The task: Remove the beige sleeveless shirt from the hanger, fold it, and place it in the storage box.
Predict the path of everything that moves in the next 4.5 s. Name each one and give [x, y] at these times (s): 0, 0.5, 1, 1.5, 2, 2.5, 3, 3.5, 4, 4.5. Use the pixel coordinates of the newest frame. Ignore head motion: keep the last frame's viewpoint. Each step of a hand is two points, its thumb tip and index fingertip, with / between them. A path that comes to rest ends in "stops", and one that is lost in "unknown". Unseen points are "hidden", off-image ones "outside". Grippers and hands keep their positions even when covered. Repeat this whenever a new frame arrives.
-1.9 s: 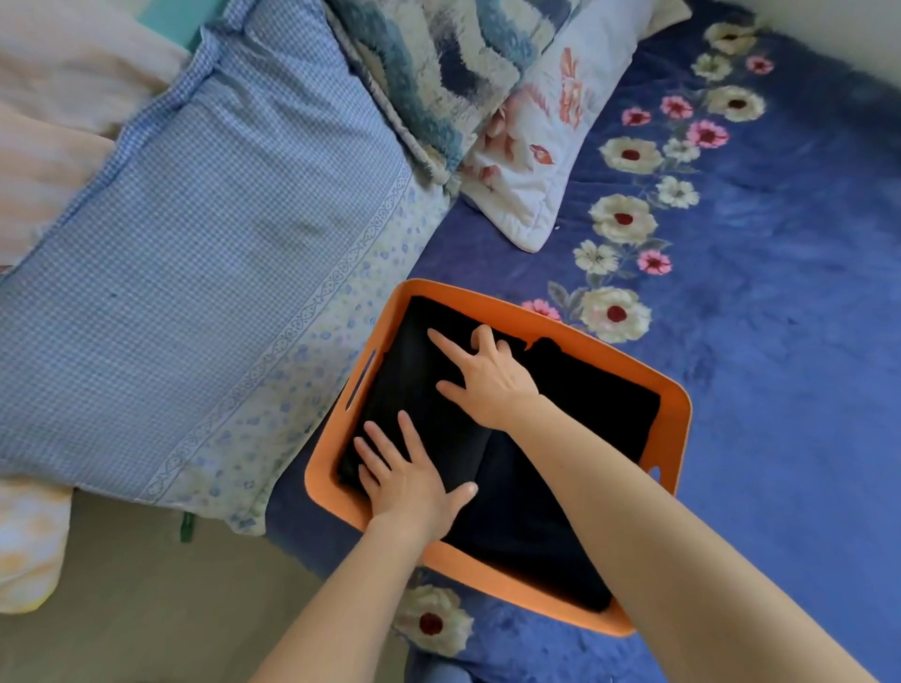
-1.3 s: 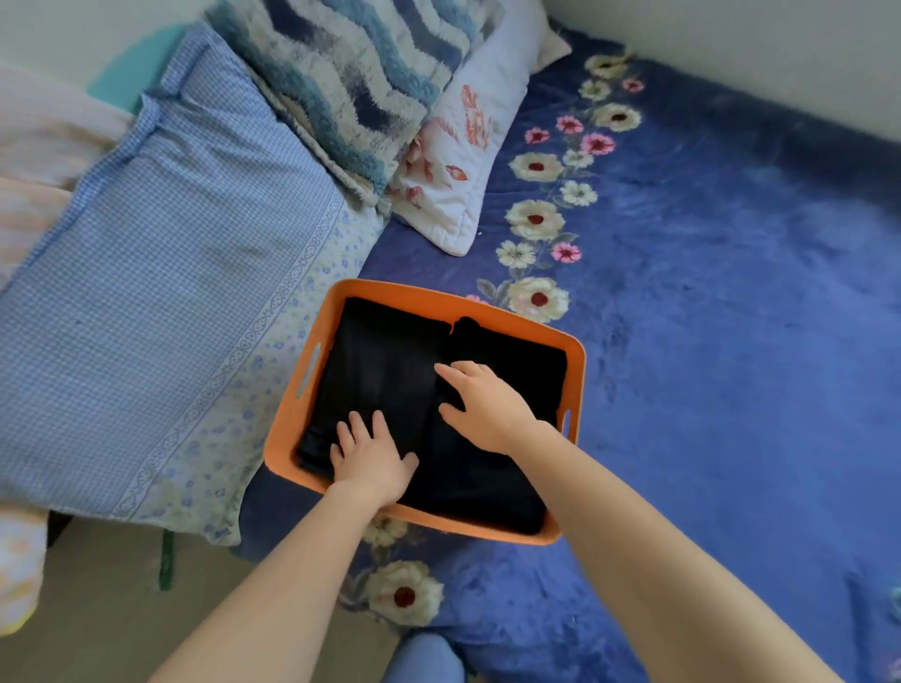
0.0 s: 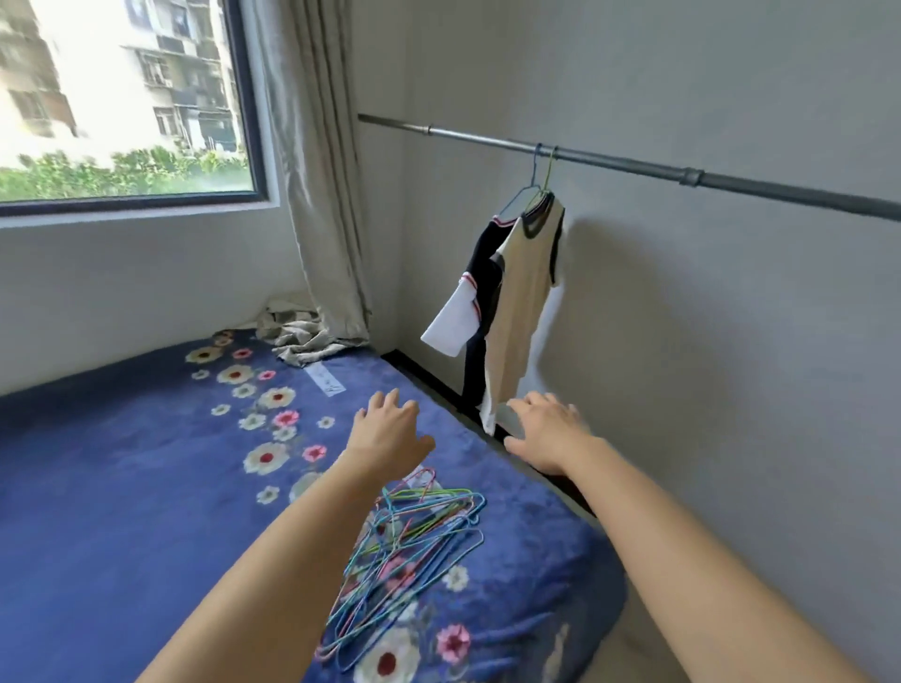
beige sleeveless shirt: [521, 299] [521, 299] [521, 294] [513, 286] [484, 278] [330, 349] [75, 477] [110, 651] outside [181, 663]
lime green hanger: [541, 197] [541, 197] [541, 197] [541, 177] [497, 153] [364, 125] [172, 283] [263, 431] [377, 517] [383, 543]
left hand: [431, 437]/[412, 409] [508, 284]/[494, 273] [534, 216]/[522, 207] [521, 195]/[518, 204] [438, 204]/[438, 213] [157, 227]/[165, 254] outside outside/[9, 524] [136, 558]/[142, 567] [153, 543]/[172, 543]
right hand: [504, 435]/[508, 403] [578, 279]/[578, 264] [565, 194]/[562, 182] [543, 173]/[541, 173] [498, 147]/[494, 146] [357, 118]/[350, 106] [165, 239]/[156, 234] [213, 406]/[230, 417] [339, 472]/[358, 474] [214, 545]/[199, 552]

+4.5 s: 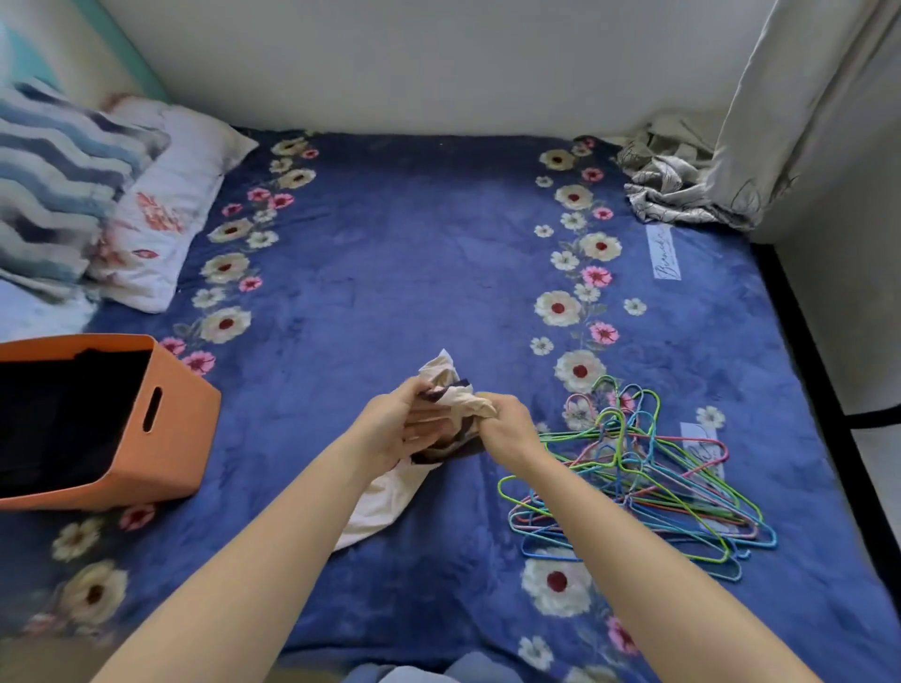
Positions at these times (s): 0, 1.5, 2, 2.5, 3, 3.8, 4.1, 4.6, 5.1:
beige sleeveless shirt: [422, 451] [144, 332] [176, 334] [311, 255] [305, 149] [360, 398] [373, 401] [373, 420] [374, 423]
left hand: [434, 390]/[447, 400] outside outside/[72, 204] [181, 99]/[212, 101] [166, 152]/[185, 127] [227, 541]/[254, 501] [286, 516]/[244, 533] [265, 537]/[233, 526] [270, 430]/[269, 435]
right hand: [477, 420]/[463, 424] [436, 184]/[447, 147] [515, 245]/[485, 239] [484, 103]/[470, 107] [489, 122]/[480, 148] [437, 559]/[432, 572] [427, 538]/[469, 543] [443, 540]/[459, 534] [471, 478]/[472, 477]

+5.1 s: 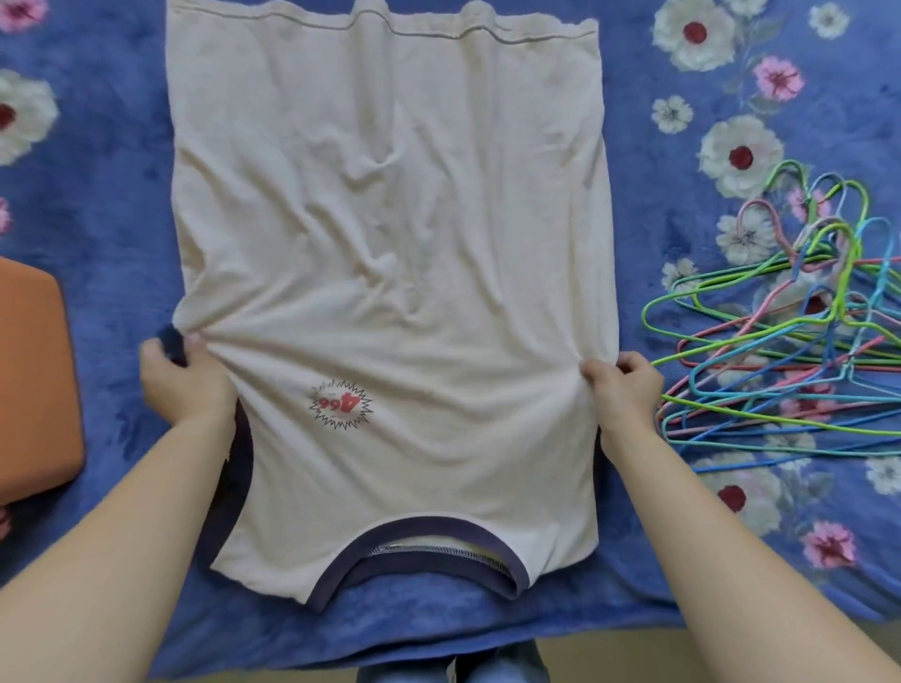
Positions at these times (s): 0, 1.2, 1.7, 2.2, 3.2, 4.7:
beige sleeveless shirt: [401, 296] [400, 204] [390, 203] [394, 239] [391, 297] [392, 202]
left hand: [187, 337]/[191, 344] outside/[169, 11] [306, 51]/[287, 23] [356, 157]/[320, 116] [217, 523]/[219, 546] [221, 40]/[224, 37]
right hand: [587, 367]/[598, 368] [612, 19]/[607, 22] [447, 53]/[455, 5] [435, 143]/[459, 103] [542, 498]/[552, 504] [532, 95]/[562, 71]

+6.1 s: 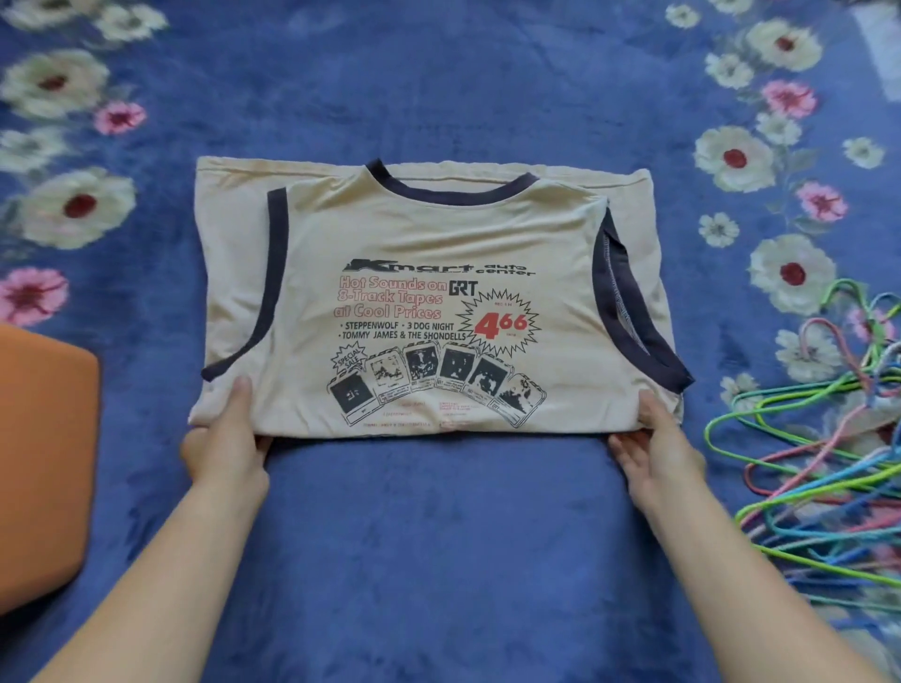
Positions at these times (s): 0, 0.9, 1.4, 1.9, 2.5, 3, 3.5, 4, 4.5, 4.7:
beige sleeveless shirt: [436, 303] [445, 416] [345, 423] [311, 424] [310, 445] [276, 448] [312, 422] [323, 418] [315, 421] [310, 448]
left hand: [243, 379]/[235, 387] [487, 523]/[469, 459] [211, 456]/[280, 447] [225, 490]/[217, 488] [241, 484]/[256, 480] [177, 494]/[148, 445] [291, 437]/[261, 384] [278, 503]/[259, 448] [211, 558]/[168, 525] [195, 602]/[134, 533]
right hand: [631, 396]/[631, 407] [681, 475]/[670, 467] [320, 517]/[354, 431] [346, 516]/[348, 497] [243, 321]/[267, 305] [214, 350]/[225, 323] [335, 357]/[347, 305] [383, 527]/[395, 465] [426, 535]/[431, 552] [436, 570]/[452, 549]

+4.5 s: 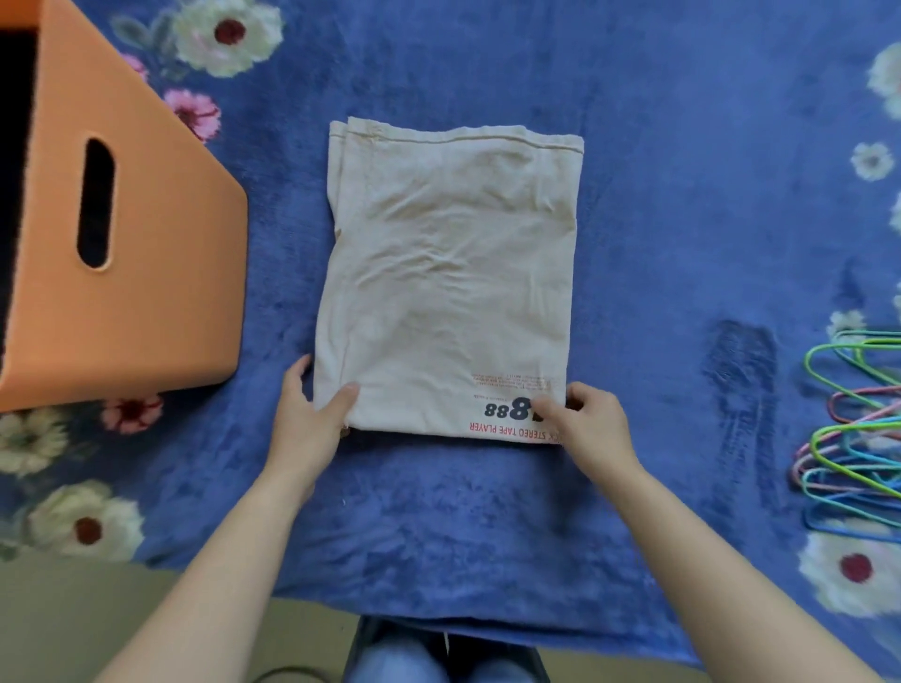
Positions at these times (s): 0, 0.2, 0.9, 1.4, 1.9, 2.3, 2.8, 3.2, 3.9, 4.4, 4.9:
beige sleeveless shirt: [450, 282] [458, 304] [484, 270] [463, 250] [461, 234] [462, 238] [452, 236] [438, 228] [456, 270] hidden hidden
left hand: [353, 381]/[310, 350] [349, 408]/[305, 342] [326, 220]/[354, 253] [393, 256]/[361, 242] [352, 208]/[362, 230] [376, 209]/[386, 217] [313, 207]/[301, 204] [349, 251]/[333, 233] [377, 304]/[352, 297] [219, 511]/[266, 358] outside
right hand: [535, 398]/[539, 412] [554, 420]/[562, 410] [586, 250]/[586, 256] [563, 208]/[570, 236] [570, 192]/[575, 215] [567, 193]/[572, 216] [565, 182]/[573, 204] [507, 212]/[526, 178] [547, 289]/[567, 285] [575, 301]/[538, 273] outside

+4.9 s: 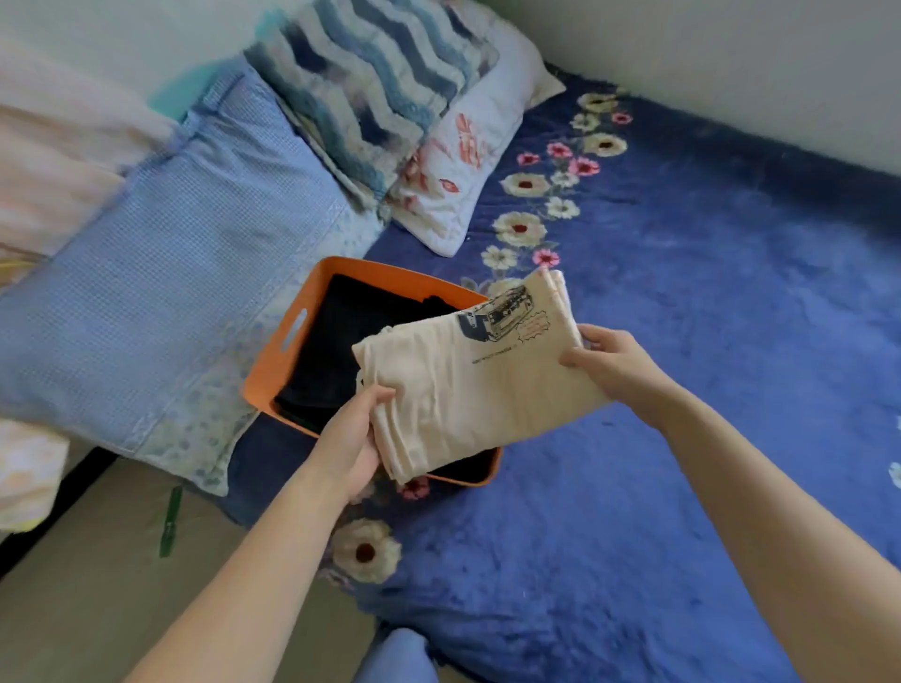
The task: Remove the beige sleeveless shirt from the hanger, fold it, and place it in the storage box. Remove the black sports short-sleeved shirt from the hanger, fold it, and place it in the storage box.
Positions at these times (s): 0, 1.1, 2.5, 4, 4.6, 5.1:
beige sleeveless shirt: [472, 377] [319, 312] [397, 418] hidden hidden hidden
left hand: [396, 393]/[408, 382] [379, 399]/[321, 345] [766, 644]/[744, 570] unknown
right hand: [563, 356]/[544, 342] [352, 321]/[338, 288] outside unknown

